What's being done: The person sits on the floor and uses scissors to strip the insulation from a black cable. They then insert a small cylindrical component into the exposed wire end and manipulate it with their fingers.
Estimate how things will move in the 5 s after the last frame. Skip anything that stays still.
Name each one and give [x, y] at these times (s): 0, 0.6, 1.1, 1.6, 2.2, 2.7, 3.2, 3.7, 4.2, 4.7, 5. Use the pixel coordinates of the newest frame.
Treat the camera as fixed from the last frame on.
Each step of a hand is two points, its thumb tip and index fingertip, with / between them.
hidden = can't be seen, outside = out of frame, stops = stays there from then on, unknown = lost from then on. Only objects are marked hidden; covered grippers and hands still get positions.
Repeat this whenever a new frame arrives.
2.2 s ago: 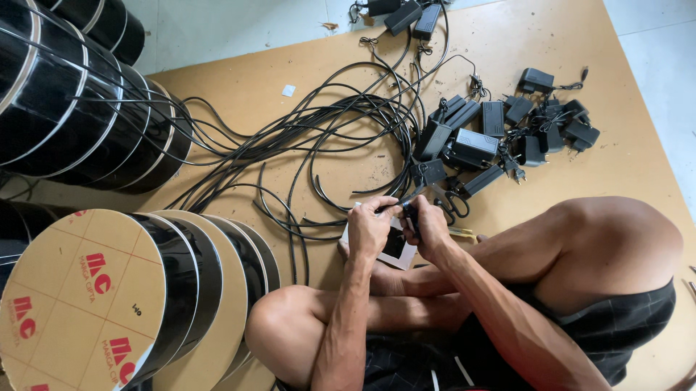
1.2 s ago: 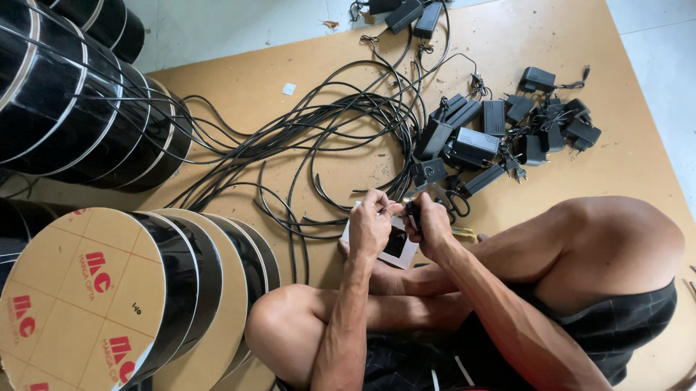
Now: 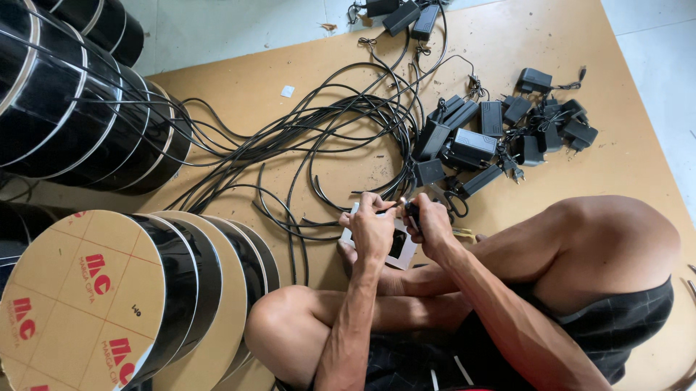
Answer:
small lighter: [412, 212] [413, 211] [413, 213] [425, 211] [436, 195] [434, 198] [455, 171] hidden hidden hidden hidden
black power adapter: [428, 172] [428, 172] [428, 172] [428, 172] [428, 172] [421, 173] [423, 173] [424, 149] outside outside [430, 16]
black cable joined to an adapter: [394, 207] [395, 206] [396, 206] [400, 200] [401, 203] [401, 204] [389, 188] [378, 177] [444, 47] [446, 48] [436, 74]
left hand: [397, 211]/[383, 207] [401, 208]/[385, 208] [403, 208]/[388, 211] [400, 206]/[384, 206] [402, 211]/[390, 202] [404, 213]/[393, 200] [394, 197]/[378, 181] [373, 194]/[360, 183] [387, 198]/[370, 183] [369, 224]/[358, 205] [368, 222]/[354, 208]
right hand: [410, 199]/[405, 213] [412, 197]/[407, 208] [412, 199]/[403, 211] [425, 192]/[418, 204] [415, 185]/[418, 186] [412, 182]/[421, 187] [428, 171]/[425, 171] [427, 169]/[427, 143] outside outside [449, 29]/[452, 18]

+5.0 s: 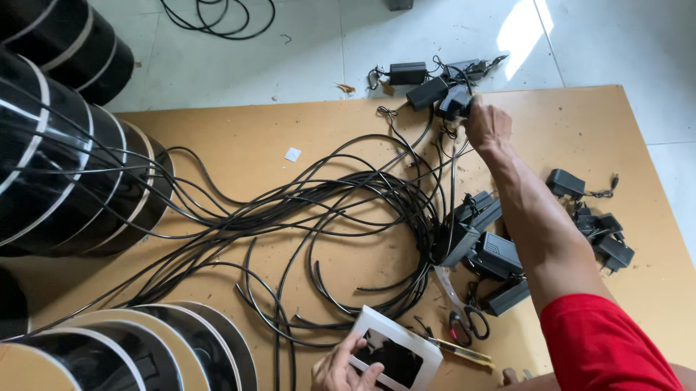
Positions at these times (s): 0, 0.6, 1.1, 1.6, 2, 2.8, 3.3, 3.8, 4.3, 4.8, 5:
black power adapter: [457, 103] [434, 128] [480, 93] stops
black cable joined to an adapter: [454, 157] [426, 176] [477, 131] [460, 146] [461, 143] [457, 136] stops
bundle of black cables: [383, 182] [383, 182] [383, 182] [383, 182] [383, 182] [381, 187] [383, 181] [374, 187] [374, 194] [379, 201] [378, 203]
left hand: [379, 364]/[359, 333] [404, 351]/[394, 320] [447, 264]/[425, 231] [442, 264]/[418, 239] [448, 270]/[417, 238] [447, 280]/[416, 238] [414, 282]/[414, 265] [413, 286]/[409, 277] [427, 295]/[411, 282] [427, 299]/[419, 288] [419, 302]/[412, 286]
right hand: [472, 114]/[477, 101] [428, 182]/[428, 193] [469, 137]/[475, 148] [457, 166]/[460, 166] [457, 159]/[459, 151] [449, 181]/[445, 169] [442, 182]/[443, 183] [401, 220]/[421, 216] [408, 240]/[417, 226] [432, 255]/[434, 255] [448, 261]/[450, 259]

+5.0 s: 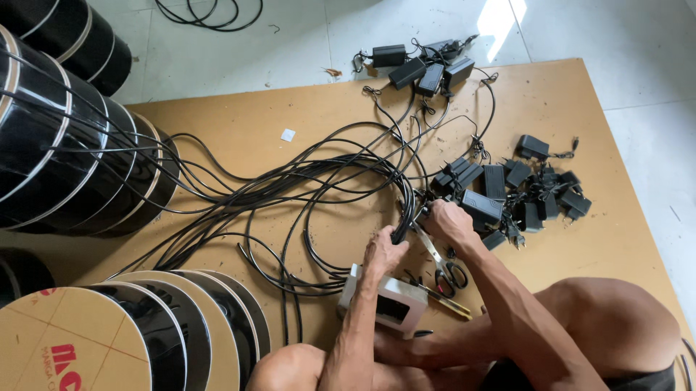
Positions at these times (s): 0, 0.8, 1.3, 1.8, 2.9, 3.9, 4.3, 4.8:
bundle of black cables: [372, 164] [373, 166] [370, 169] [367, 169] [378, 183] stops
black cable with a cut end: hidden hidden [307, 221] [307, 220] [321, 252] [381, 264] [373, 262] [367, 262]
left hand: [409, 247]/[403, 237] [405, 252]/[402, 237] [318, 236]/[319, 228] [307, 225]/[306, 223] [314, 260]/[326, 253] [374, 277]/[381, 266] [367, 275]/[373, 265] [362, 277]/[367, 267]
right hand: [434, 218]/[437, 219] [415, 232]/[414, 229] [397, 260]/[387, 256] [408, 257]/[398, 243] [404, 292]/[385, 276] [447, 280]/[448, 281] [444, 308]/[450, 303] [461, 292]/[466, 292]

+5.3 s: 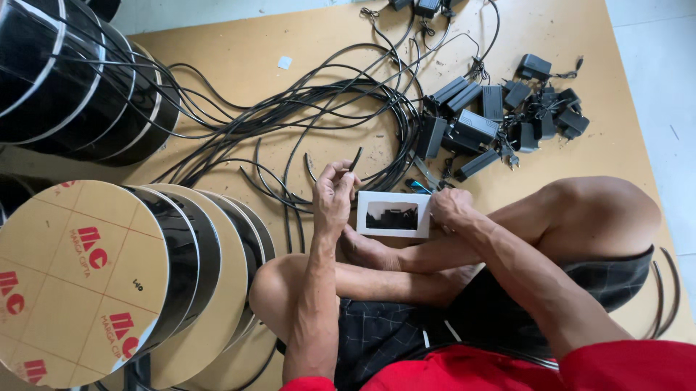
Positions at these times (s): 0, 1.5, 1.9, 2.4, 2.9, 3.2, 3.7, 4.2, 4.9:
black cable with a cut end: [356, 160] [370, 171] stops
yellow utility knife: [444, 222] [407, 186] [395, 190] stops
left hand: [350, 176]/[356, 166] [366, 182]/[367, 180] stops
right hand: [440, 213]/[444, 211] [407, 199]/[403, 188] [396, 196]/[392, 186] [392, 195]/[388, 185] stops

